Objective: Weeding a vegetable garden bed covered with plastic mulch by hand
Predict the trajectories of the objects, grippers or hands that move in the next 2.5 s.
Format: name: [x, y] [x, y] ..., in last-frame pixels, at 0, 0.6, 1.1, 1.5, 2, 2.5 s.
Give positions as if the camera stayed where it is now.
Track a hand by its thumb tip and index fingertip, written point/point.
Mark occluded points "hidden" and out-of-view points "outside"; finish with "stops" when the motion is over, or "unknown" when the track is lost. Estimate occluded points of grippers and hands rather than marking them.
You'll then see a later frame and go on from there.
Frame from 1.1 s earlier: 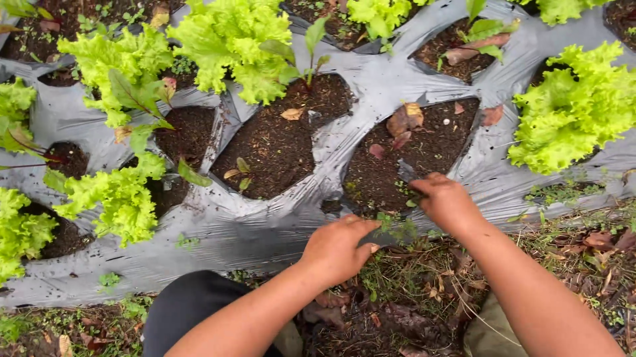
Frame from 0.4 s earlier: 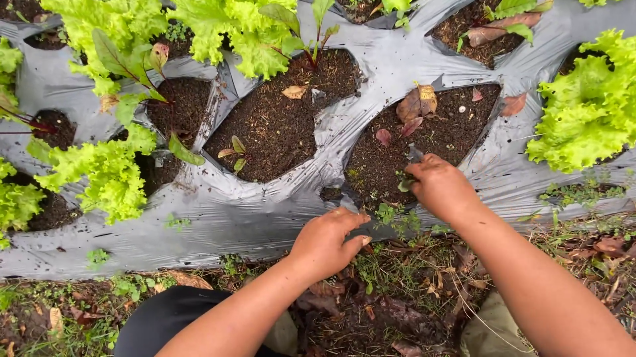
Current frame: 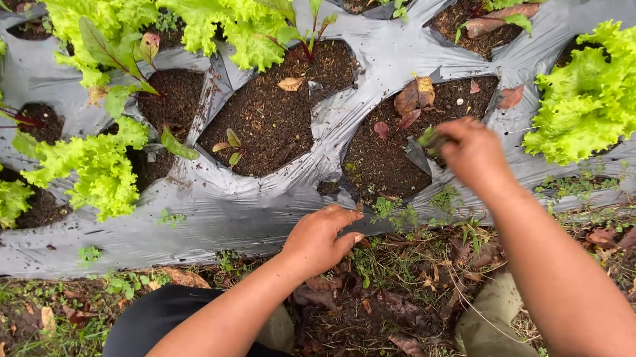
small leafy weed seedling: [429, 140] [431, 121] hidden hidden hidden hidden
brown and yellow dead leaf: [414, 96] [414, 96] [416, 96] [420, 194] [424, 295] [424, 295]
clump of feathery green weeds: [395, 212] [395, 212] [395, 212] [395, 212] [398, 220] [462, 208]
left hand: [355, 236]/[360, 215] [351, 240]/[358, 220] [356, 232]/[360, 212] [369, 234]/[378, 195] [381, 201]/[384, 207] [365, 207]/[386, 214]
right hand: [447, 148]/[437, 141] [443, 125]/[434, 116] [420, 115]/[423, 103] [448, 254]/[435, 225] [407, 220]/[403, 211] [477, 216]/[464, 206]

